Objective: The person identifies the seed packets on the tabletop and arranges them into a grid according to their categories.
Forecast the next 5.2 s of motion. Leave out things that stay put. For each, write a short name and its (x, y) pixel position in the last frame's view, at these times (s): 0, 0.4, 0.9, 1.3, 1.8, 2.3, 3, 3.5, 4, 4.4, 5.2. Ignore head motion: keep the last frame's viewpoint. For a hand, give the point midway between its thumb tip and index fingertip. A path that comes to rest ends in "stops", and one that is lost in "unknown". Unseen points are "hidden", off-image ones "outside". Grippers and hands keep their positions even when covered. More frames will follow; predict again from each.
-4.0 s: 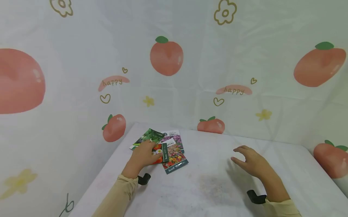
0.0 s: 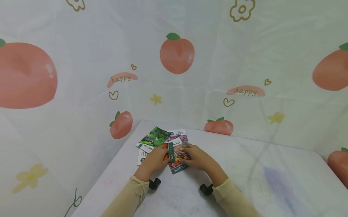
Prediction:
mixed-color flower seed packet: (178, 156) (178, 156) (178, 156) (178, 156) (179, 156) (178, 157) (180, 158) (184, 159) (187, 162) (189, 164) (190, 166)
purple flower seed packet: (178, 139) (178, 139) (178, 139) (178, 139) (178, 139) (178, 139) (181, 141) (184, 143) stops
right hand: (180, 158) (175, 157) (174, 159) (173, 161) (173, 161) (173, 162) (176, 163) (180, 165) (183, 168) (185, 171) (188, 172)

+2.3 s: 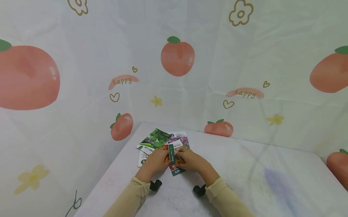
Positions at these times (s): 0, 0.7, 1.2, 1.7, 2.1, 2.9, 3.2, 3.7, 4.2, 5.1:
mixed-color flower seed packet: (179, 158) (181, 159) (184, 160) (188, 163) (189, 165) (191, 168) (192, 169) (195, 170) (200, 170) (209, 172)
purple flower seed packet: (179, 142) (182, 143) (184, 144) (185, 145) stops
right hand: (174, 163) (176, 164) (180, 166) (183, 170) (186, 172) (189, 173) (191, 174) (194, 176) (199, 177) (207, 179)

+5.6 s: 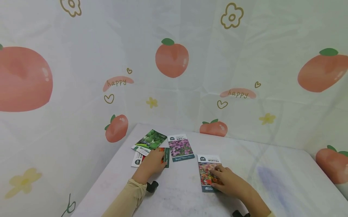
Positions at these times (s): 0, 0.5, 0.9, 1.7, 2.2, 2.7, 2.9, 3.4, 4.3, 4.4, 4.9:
mixed-color flower seed packet: (211, 173) (217, 176) (221, 178) (227, 183) (228, 184) (228, 184) (228, 185) (230, 187) (232, 190) stops
right hand: (209, 181) (214, 184) (218, 187) (222, 193) (222, 190) (221, 189) (221, 190) (222, 192) (224, 195) stops

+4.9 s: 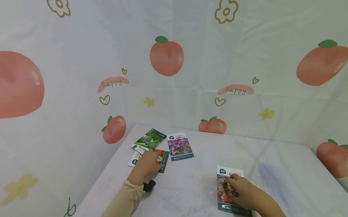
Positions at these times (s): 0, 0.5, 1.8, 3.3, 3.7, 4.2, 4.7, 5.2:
red poppy seed packet: (149, 160) (151, 161) (157, 165) (163, 167) (165, 169) (169, 169) (174, 169) (178, 169)
green vegetable seed packet: (149, 140) (150, 142) (151, 143) (154, 144) (156, 145) stops
left hand: (159, 162) (161, 164) (166, 169) (172, 173) (174, 176) (177, 177) (180, 180) (182, 183)

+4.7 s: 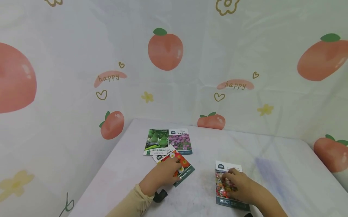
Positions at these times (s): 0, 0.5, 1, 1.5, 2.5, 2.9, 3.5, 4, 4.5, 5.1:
red poppy seed packet: (173, 166) (177, 165) (182, 166) (185, 168) (187, 171) (190, 174) (192, 177) (193, 180) stops
left hand: (180, 176) (181, 179) (183, 184) (184, 183) (188, 181) (191, 185) (193, 189) (193, 192) (193, 193) (194, 196)

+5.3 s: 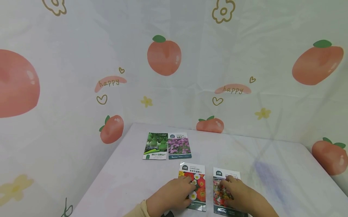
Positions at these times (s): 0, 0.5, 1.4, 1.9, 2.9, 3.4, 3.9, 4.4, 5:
right hand: (219, 198) (219, 198) (212, 181) (208, 166) (189, 150) (182, 148) (176, 149) (174, 151) (174, 152)

